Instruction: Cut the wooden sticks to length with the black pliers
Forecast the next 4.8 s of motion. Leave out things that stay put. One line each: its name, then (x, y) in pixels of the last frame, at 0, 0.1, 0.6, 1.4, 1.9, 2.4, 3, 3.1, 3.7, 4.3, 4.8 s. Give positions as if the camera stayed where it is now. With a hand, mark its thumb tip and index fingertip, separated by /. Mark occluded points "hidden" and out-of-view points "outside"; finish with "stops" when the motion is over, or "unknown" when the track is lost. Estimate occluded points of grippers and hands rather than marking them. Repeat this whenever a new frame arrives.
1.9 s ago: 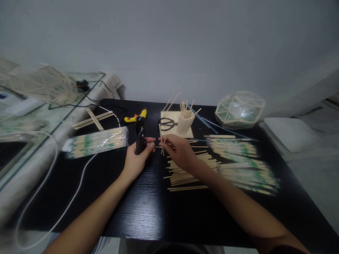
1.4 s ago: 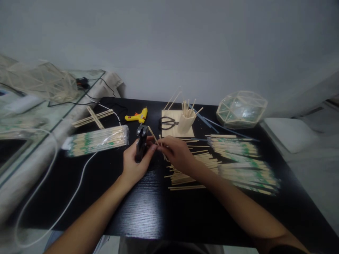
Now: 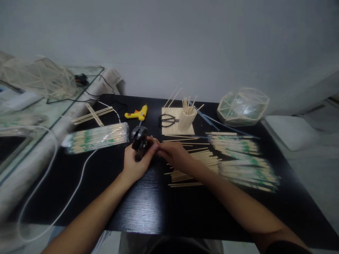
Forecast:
black pliers: (139, 141) (139, 141) (142, 134) (129, 134) (149, 129) (152, 131) (151, 132) (151, 133) (152, 133) (137, 140) (144, 142)
long wooden stick: (156, 143) (156, 143) (159, 141) (156, 144) (158, 145) (158, 145) (159, 149) stops
shorter wooden stick: (158, 147) (159, 147) (160, 144) (158, 147) (159, 148) (160, 148) (161, 154) stops
left hand: (156, 145)/(155, 142) (156, 145)/(155, 142) (158, 142)/(156, 138) (137, 144)/(131, 137) (159, 142)/(154, 138) (158, 142)/(155, 139) (158, 142)/(154, 141) (158, 142)/(155, 141) (159, 143)/(157, 143) (128, 153)/(124, 142) (132, 153)/(130, 138)
right hand: (157, 152)/(157, 156) (157, 152)/(156, 156) (157, 151)/(157, 155) (155, 152)/(156, 155) (155, 153)/(155, 155) (155, 155)/(155, 155) (156, 147)/(154, 147) (156, 147)/(153, 147) (156, 148)/(154, 148) (155, 147)/(155, 150) (155, 149)/(156, 152)

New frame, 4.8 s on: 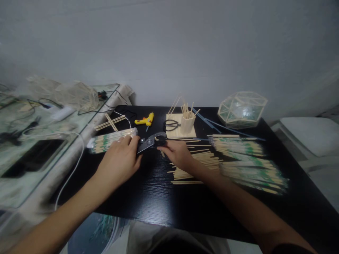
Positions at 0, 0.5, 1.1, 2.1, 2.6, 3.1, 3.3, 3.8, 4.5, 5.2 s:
black pliers: (149, 143) (150, 142) (149, 143) (158, 137) (159, 137) (162, 136) (162, 138) (162, 140) stops
long wooden stick: (161, 150) (161, 150) (161, 150) (178, 144) (181, 149) (181, 145) (178, 143) (174, 141) stops
shorter wooden stick: (163, 153) (163, 154) (162, 154) (181, 147) (177, 147) (173, 144) (173, 144) hidden hidden hidden
left hand: (139, 151)/(138, 139) (137, 152)/(142, 136) (129, 153)/(136, 143) (157, 141)/(155, 143) (158, 141)/(156, 149) (159, 143)/(159, 143) (159, 144)/(159, 143) (160, 146)/(160, 145) (161, 149)/(162, 146) (161, 148)/(159, 152)
right hand: (158, 147)/(159, 151) (158, 147)/(158, 151) (157, 148)/(156, 150) (177, 147)/(177, 149) (176, 149)/(176, 153) (173, 136)/(175, 144) (169, 137)/(169, 140) (169, 138)/(166, 142) (166, 139)/(169, 148) (167, 137)/(169, 147)

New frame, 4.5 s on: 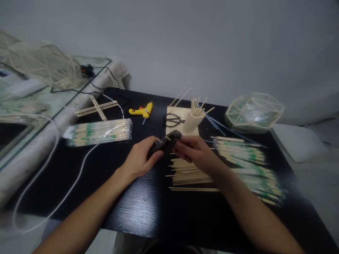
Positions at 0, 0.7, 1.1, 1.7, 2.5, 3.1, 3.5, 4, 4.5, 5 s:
black pliers: (164, 142) (165, 141) (164, 140) (164, 141) (164, 143) (164, 151) (169, 156) (168, 155) (167, 148) (156, 137)
long wooden stick: (179, 147) (180, 146) (179, 144) (178, 145) (181, 149) (190, 165) (194, 175) (193, 176) (191, 170) (179, 171)
left hand: (162, 151)/(162, 146) (162, 149)/(158, 153) (162, 148)/(158, 150) (162, 149)/(163, 147) (162, 151)/(160, 153) (168, 155)/(163, 159) (172, 161)/(165, 163) (172, 161)/(164, 163) (168, 153)/(158, 158) (169, 151)/(166, 150)
right hand: (173, 142)/(174, 153) (173, 140)/(174, 150) (172, 140)/(170, 144) (172, 141)/(175, 152) (174, 142)/(176, 153) (177, 140)/(176, 145) (177, 148)/(180, 150) (177, 148)/(180, 151) (180, 143)/(182, 143) (174, 140)/(175, 142)

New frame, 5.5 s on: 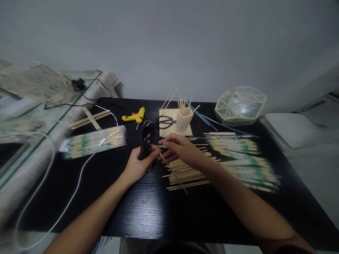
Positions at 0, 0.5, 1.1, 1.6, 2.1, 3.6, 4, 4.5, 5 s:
black pliers: (147, 140) (131, 130) (132, 130) (132, 130) (134, 130) (134, 130) (134, 130) (146, 134) (147, 135)
long wooden stick: (174, 174) (162, 155) (168, 152) (170, 148) (171, 146) (170, 143) (169, 143) (172, 151) (171, 152)
shorter wooden stick: hidden hidden hidden (177, 142) (177, 142) (177, 142) (173, 147) (209, 131) (207, 135)
left hand: (160, 151)/(159, 152) (149, 140)/(148, 141) (148, 140)/(147, 140) (148, 140)/(147, 140) (151, 141)/(149, 141) (150, 141)/(148, 141) (149, 142)/(147, 141) (153, 147)/(152, 147) (153, 148)/(153, 147)
right hand: (161, 143)/(163, 145) (170, 131)/(173, 134) (171, 132)/(172, 130) (247, 114)/(245, 116) (244, 115)/(243, 112) (183, 151)/(177, 152) (187, 147)/(181, 149) (205, 132)/(200, 133) (192, 133)/(201, 141)

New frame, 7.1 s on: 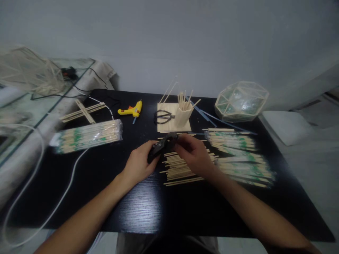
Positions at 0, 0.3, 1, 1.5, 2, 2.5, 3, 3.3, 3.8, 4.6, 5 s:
left hand: (158, 153)/(161, 146) (159, 153)/(160, 146) (159, 153)/(161, 146) (157, 155)/(158, 153) (157, 155)/(157, 154) (157, 155)/(161, 149) (157, 155)/(162, 148) (156, 155)/(158, 154) (155, 156)/(157, 155) (156, 157)/(163, 150) (157, 156)/(161, 153)
right hand: (171, 145)/(170, 144) (171, 144)/(170, 145) (171, 144)/(171, 146) (171, 144)/(171, 147) (171, 144)/(170, 147) (172, 145)/(173, 152) (171, 145)/(174, 156) (171, 145)/(175, 157) (172, 145)/(176, 157) stops

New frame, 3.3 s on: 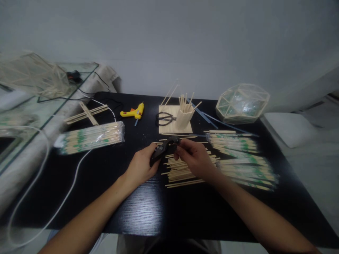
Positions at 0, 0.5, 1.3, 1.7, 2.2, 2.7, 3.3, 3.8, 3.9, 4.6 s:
left hand: (158, 157)/(160, 156) (157, 158)/(159, 156) (158, 159)/(165, 151) (159, 158)/(162, 154) (157, 158)/(158, 158) (158, 157)/(163, 149) (160, 158)/(165, 148) (157, 159)/(158, 158) (157, 158)/(158, 158) (158, 159)/(164, 153)

